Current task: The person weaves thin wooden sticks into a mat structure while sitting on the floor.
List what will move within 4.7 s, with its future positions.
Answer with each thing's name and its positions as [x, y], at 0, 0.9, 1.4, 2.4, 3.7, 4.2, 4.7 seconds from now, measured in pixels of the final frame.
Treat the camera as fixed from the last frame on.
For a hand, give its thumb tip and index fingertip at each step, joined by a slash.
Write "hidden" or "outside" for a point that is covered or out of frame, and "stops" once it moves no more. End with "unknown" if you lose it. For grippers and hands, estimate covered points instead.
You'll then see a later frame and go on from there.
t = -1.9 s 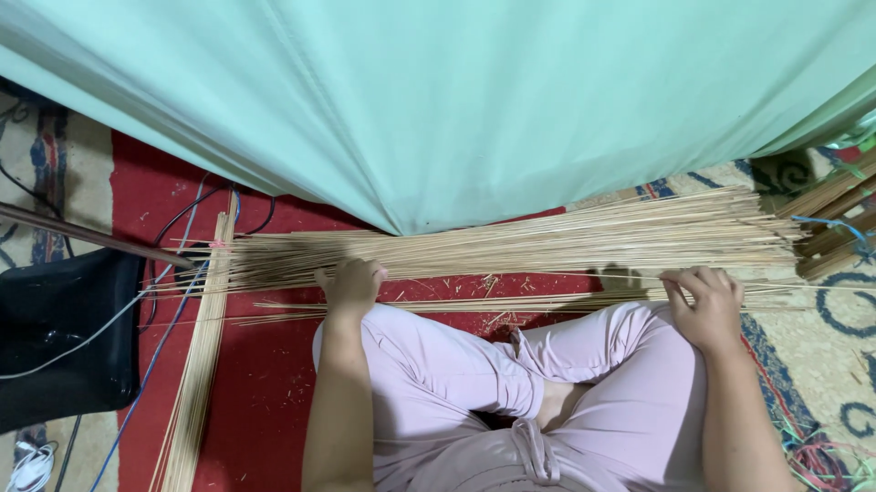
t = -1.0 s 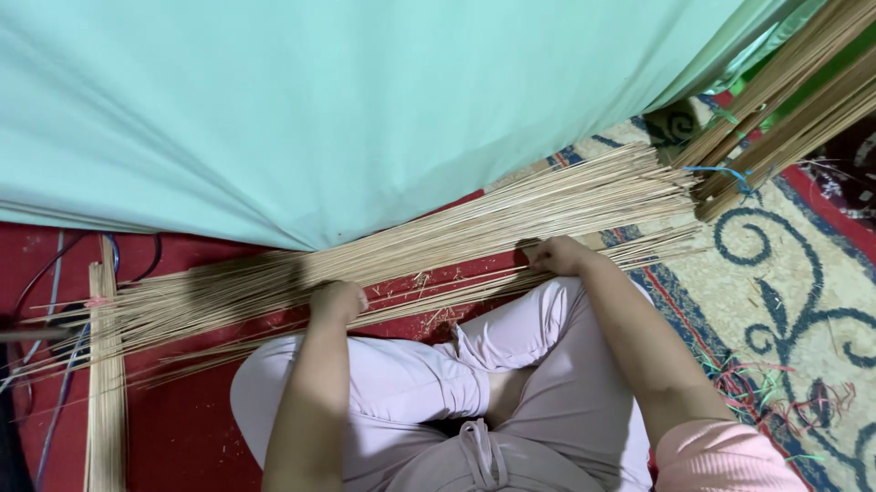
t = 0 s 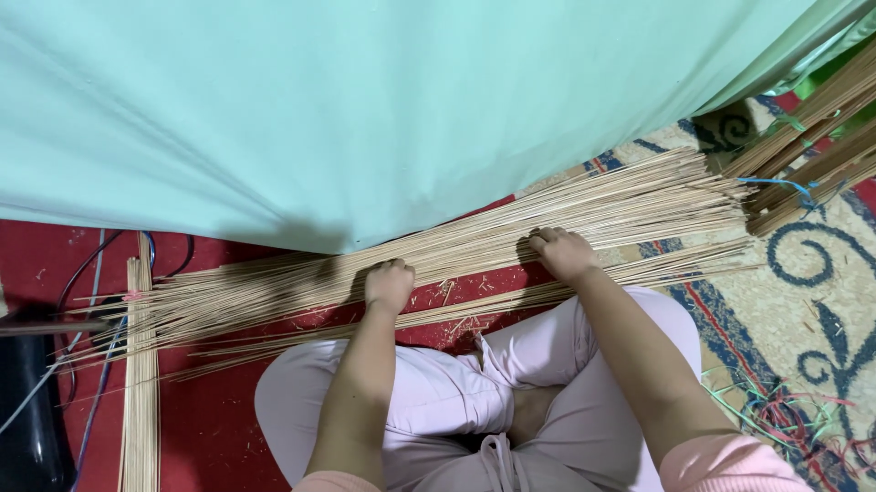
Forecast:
thin wooden stick: hidden [435, 253] [399, 303] [344, 313] [339, 325] [330, 328] [331, 328]
left hand: [405, 277]/[406, 278] [415, 267]/[407, 259] [454, 301]/[445, 299] [437, 298]/[432, 295] [439, 298]/[429, 302] stops
right hand: [543, 260]/[534, 243] [529, 245]/[527, 242] [485, 289]/[482, 285] [515, 281]/[512, 276] [520, 285]/[518, 278] [509, 287]/[506, 284] [517, 276]/[515, 274]

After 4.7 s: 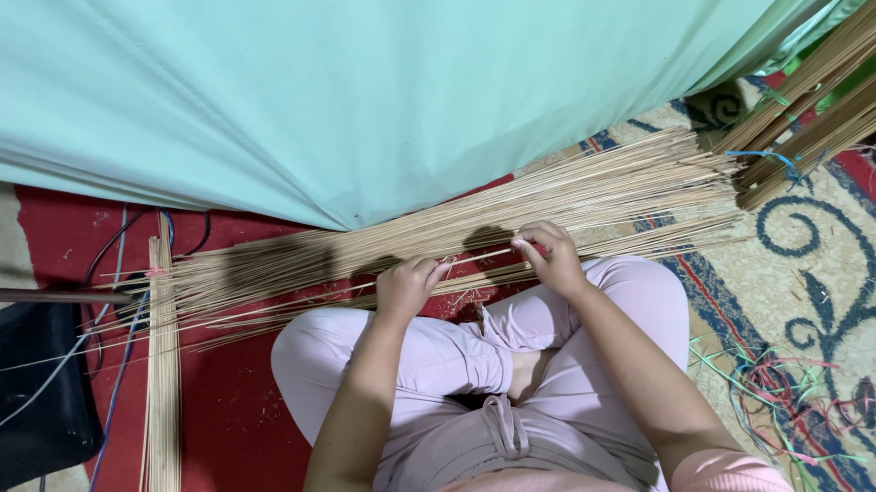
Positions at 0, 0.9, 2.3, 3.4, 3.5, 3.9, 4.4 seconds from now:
thin wooden stick: [342, 291] [342, 288] [343, 285] [347, 274] [348, 276] [366, 273] [382, 271]

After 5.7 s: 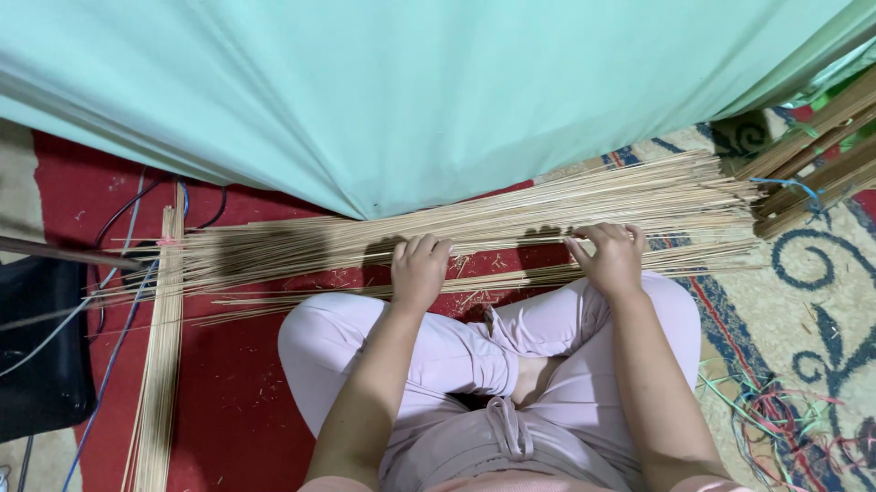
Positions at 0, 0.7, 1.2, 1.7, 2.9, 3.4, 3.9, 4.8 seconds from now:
thin wooden stick: [353, 257] [358, 267] [357, 265] [376, 263] [468, 247] [463, 253] [471, 271] hidden
left hand: [447, 250]/[448, 249] [459, 260]/[455, 258] [457, 257]/[452, 255] [457, 256]/[453, 254] [379, 248]/[382, 246] [371, 265]/[361, 263] [421, 278]/[424, 276] [423, 248]/[427, 249]
right hand: [570, 242]/[574, 235] [535, 254]/[533, 250] [549, 246]/[549, 240] [547, 244]/[547, 241] [641, 253]/[635, 246] [634, 255]/[626, 247] [539, 268]/[537, 266] [536, 247]/[535, 238]

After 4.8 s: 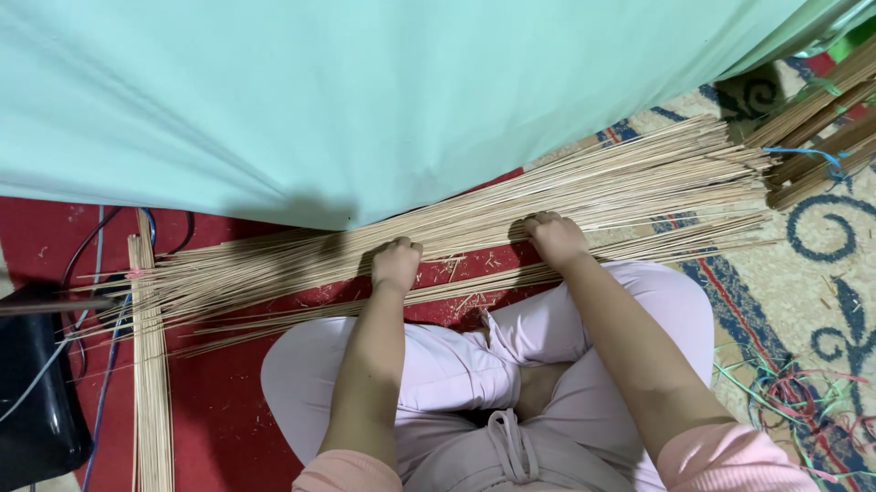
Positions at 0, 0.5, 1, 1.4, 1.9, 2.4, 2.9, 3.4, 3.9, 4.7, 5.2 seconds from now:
thin wooden stick: hidden hidden [467, 259] [467, 273] stops
left hand: [410, 255]/[415, 254] [434, 260]/[426, 245] [456, 263]/[459, 258] [460, 276]/[461, 274] [461, 275]/[461, 278] [454, 276]/[455, 281] [452, 277]/[448, 276] [465, 275]/[466, 271] [462, 272]/[459, 271] stops
right hand: [532, 241]/[530, 231] [527, 236]/[529, 229] [511, 253]/[511, 246] [501, 272]/[500, 268] [498, 272]/[497, 268] [495, 274]/[494, 270] [496, 273]/[497, 268] [494, 273]/[493, 268] [493, 271]/[493, 268] [494, 274]/[490, 272] [490, 278]/[489, 276]

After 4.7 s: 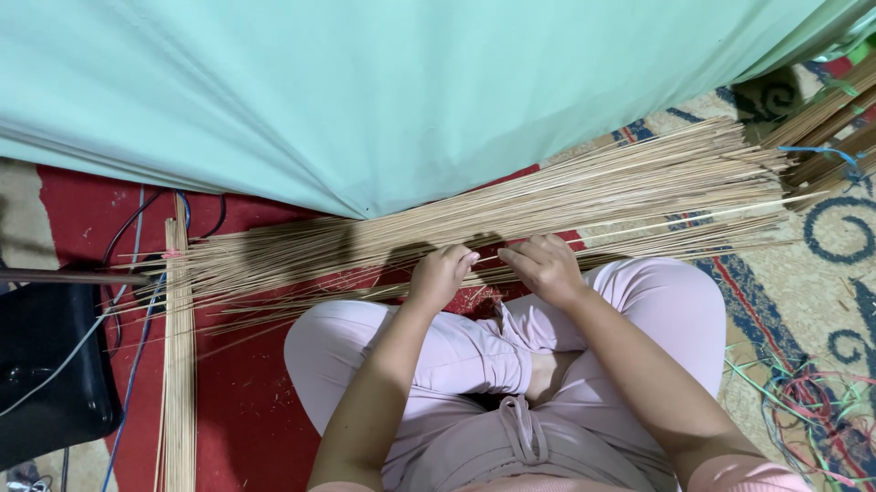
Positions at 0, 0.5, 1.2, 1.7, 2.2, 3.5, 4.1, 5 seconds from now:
thin wooden stick: [485, 260] [485, 260] [486, 261] [487, 258] [486, 258] [391, 268] [384, 258] [486, 258]
left hand: [473, 257]/[467, 261] [477, 255]/[471, 257] [474, 244]/[473, 247] [481, 262]/[481, 259] [483, 260]/[478, 261] [472, 256]/[468, 255] [453, 249]/[447, 247] [483, 261]/[479, 260]
right hand: [508, 257]/[504, 255] [504, 260]/[503, 258] [498, 262]/[498, 259] [499, 261]/[499, 252] [518, 241]/[522, 245] [564, 241]/[561, 235] [587, 238]/[587, 233] [540, 259]/[541, 256]

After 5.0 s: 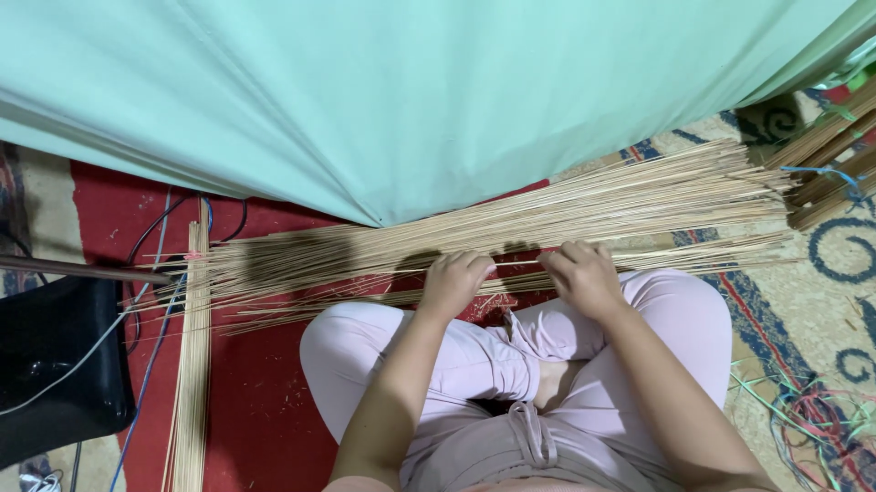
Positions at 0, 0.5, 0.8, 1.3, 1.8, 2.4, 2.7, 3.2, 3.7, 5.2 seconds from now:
thin wooden stick: [495, 265] [499, 263] [563, 250] [616, 260] stops
right hand: [548, 268]/[549, 265] [549, 269]/[548, 267] [576, 255]/[579, 249] [546, 268]/[543, 264] [547, 267]/[544, 264] [546, 267]/[545, 263] [545, 268]/[544, 264] stops

